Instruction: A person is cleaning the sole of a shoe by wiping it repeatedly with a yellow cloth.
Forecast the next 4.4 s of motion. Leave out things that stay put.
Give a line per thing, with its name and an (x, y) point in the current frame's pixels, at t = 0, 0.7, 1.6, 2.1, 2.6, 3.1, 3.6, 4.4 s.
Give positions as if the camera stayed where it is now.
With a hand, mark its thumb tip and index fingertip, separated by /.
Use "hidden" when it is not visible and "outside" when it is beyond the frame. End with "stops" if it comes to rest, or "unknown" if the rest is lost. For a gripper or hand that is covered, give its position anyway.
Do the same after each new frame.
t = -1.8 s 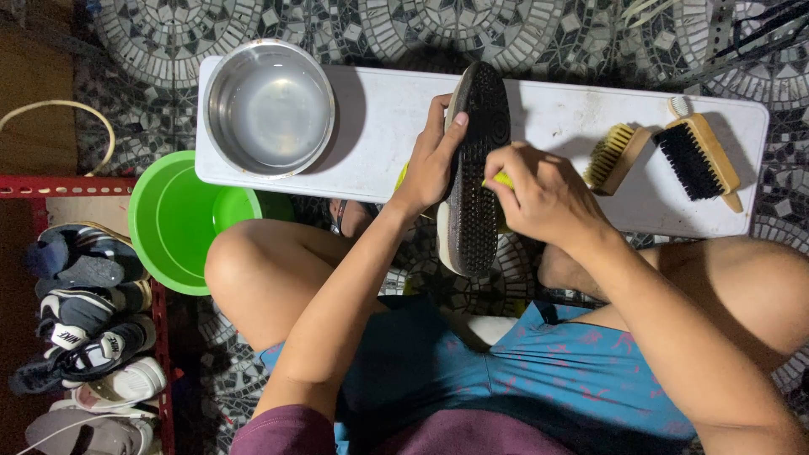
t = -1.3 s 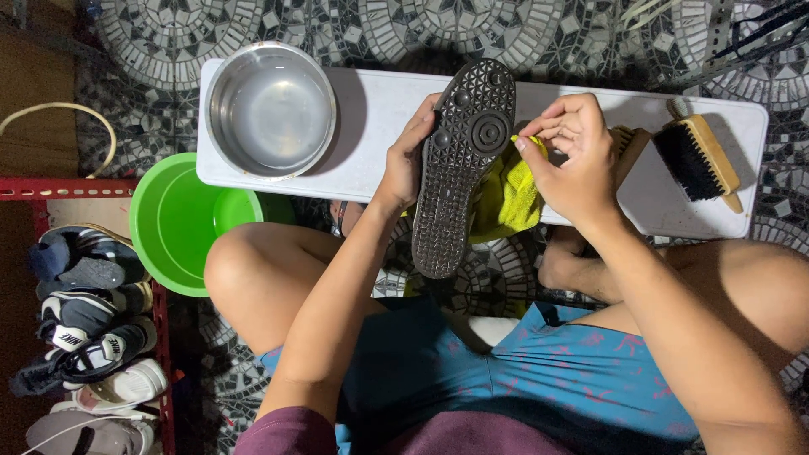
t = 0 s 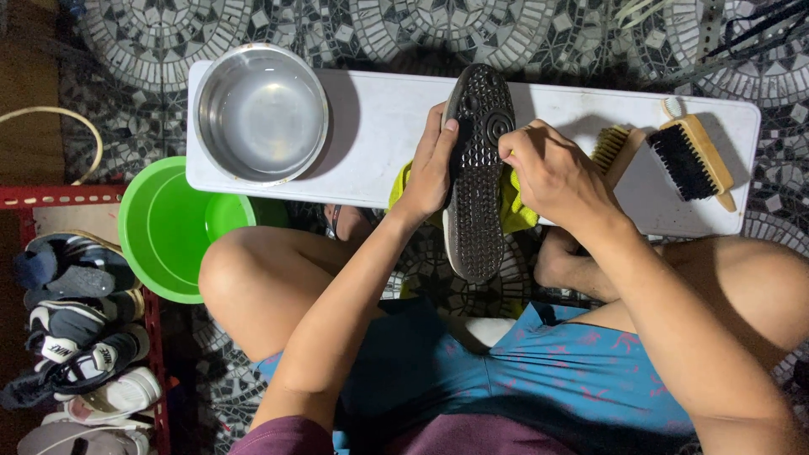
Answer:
yellow cloth: (513, 205) (519, 198) (518, 206) (517, 211) (518, 200) (548, 174) (518, 215) (508, 225)
left hand: (451, 121)/(470, 103) (458, 119)/(474, 102) (457, 120)/(475, 103) (457, 121)/(475, 106) (452, 119)/(477, 105) (434, 117)/(459, 108) (446, 120)/(470, 108) (456, 121)/(472, 107)
right hand: (512, 154)/(505, 155) (513, 153)/(508, 150) (509, 159)/(503, 161) (508, 162)/(499, 164) (524, 144)/(517, 146) (627, 67)/(630, 66) (497, 154)/(495, 159) (495, 163)/(489, 168)

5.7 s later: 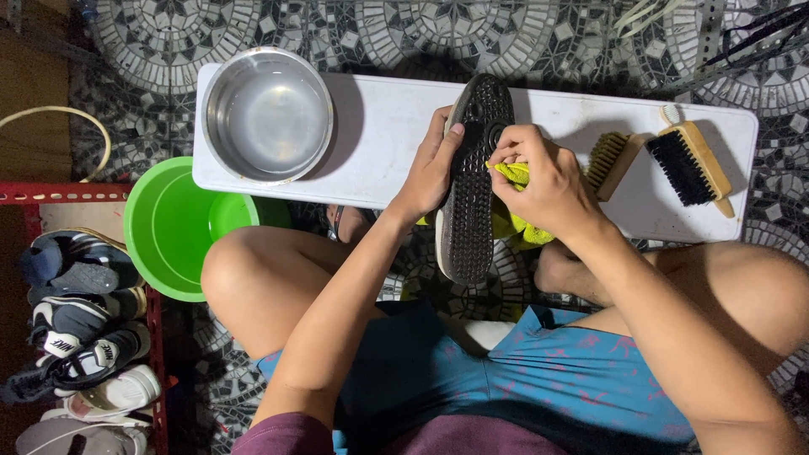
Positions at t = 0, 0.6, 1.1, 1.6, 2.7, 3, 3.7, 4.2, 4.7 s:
sneaker with black sole: (471, 179) (472, 180) (472, 180) (471, 179) (473, 180) (472, 180) (462, 192) (472, 211) (474, 211)
yellow cloth: (516, 217) (518, 220) (516, 220) (515, 220) (520, 216) (515, 217) (538, 188) (539, 205) (538, 204)
left hand: (459, 126)/(473, 112) (458, 127)/(475, 114) (459, 128)/(475, 115) (459, 127)/(474, 114) (459, 126)/(473, 113) (459, 125)/(473, 113) (450, 132)/(478, 114) (476, 157)/(499, 135) (478, 166)/(504, 132)
right hand: (497, 168)/(502, 149) (497, 169)/(496, 155) (501, 174)/(504, 158) (502, 175)/(505, 160) (512, 175)/(512, 163) (502, 175)/(504, 162) (579, 98)/(604, 95) (541, 133)/(554, 125) (538, 140)/(556, 116)

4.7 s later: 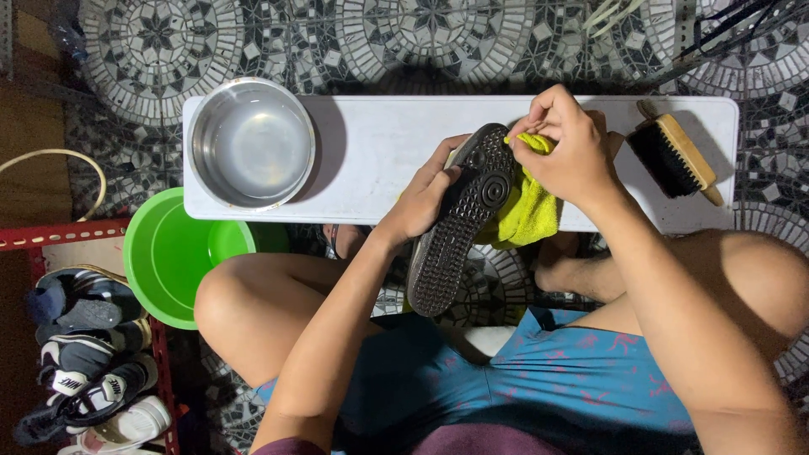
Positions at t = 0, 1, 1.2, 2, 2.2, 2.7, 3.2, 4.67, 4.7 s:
left hand: (460, 175)/(483, 139) (464, 175)/(487, 122) (464, 178)/(485, 124) (464, 178)/(482, 128) stops
right hand: (518, 144)/(533, 119) (514, 133)/(532, 117) (518, 132)/(532, 119) (511, 134)/(526, 133) (510, 134)/(523, 129) (513, 140)/(512, 136) (514, 135)/(524, 123) (508, 130)/(504, 134) (508, 129)/(505, 134)

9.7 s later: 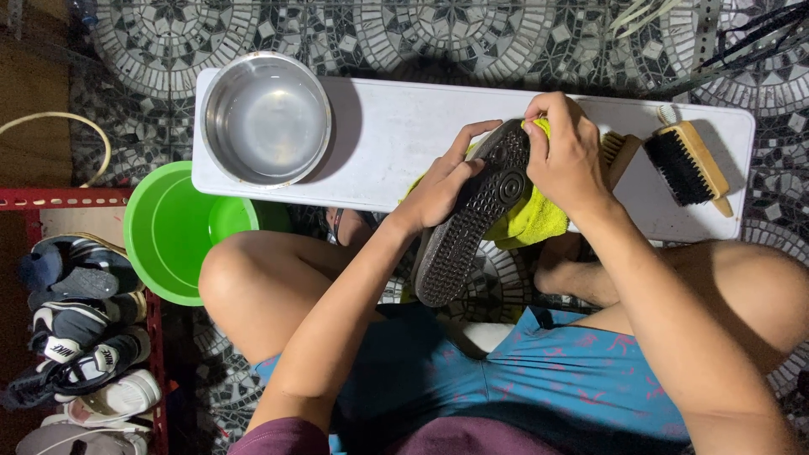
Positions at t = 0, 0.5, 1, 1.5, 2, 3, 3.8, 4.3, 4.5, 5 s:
right hand: (532, 123)/(529, 120) (531, 121)/(531, 115) (519, 133)/(525, 127) (517, 134)/(522, 125) (516, 137)/(522, 124) (521, 139)/(539, 112) (516, 144)/(524, 128) (527, 135)/(539, 115) (515, 152)/(528, 122) (518, 150)/(529, 123)

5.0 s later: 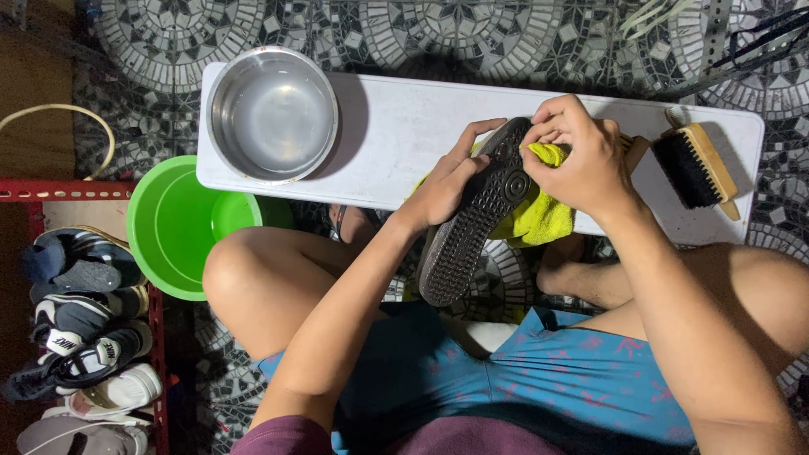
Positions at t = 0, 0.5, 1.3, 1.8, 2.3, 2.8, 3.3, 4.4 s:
yellow cloth: (537, 210) (536, 209) (535, 209) (534, 212) (536, 208) (532, 213) (530, 218) (525, 224)
right hand: (525, 149)/(537, 123) (524, 148)/(539, 120) (517, 152)/(531, 128) (521, 146)/(533, 131) (525, 143)/(537, 125) (520, 135)/(531, 129) (519, 137)/(520, 135) (510, 142)/(524, 140)

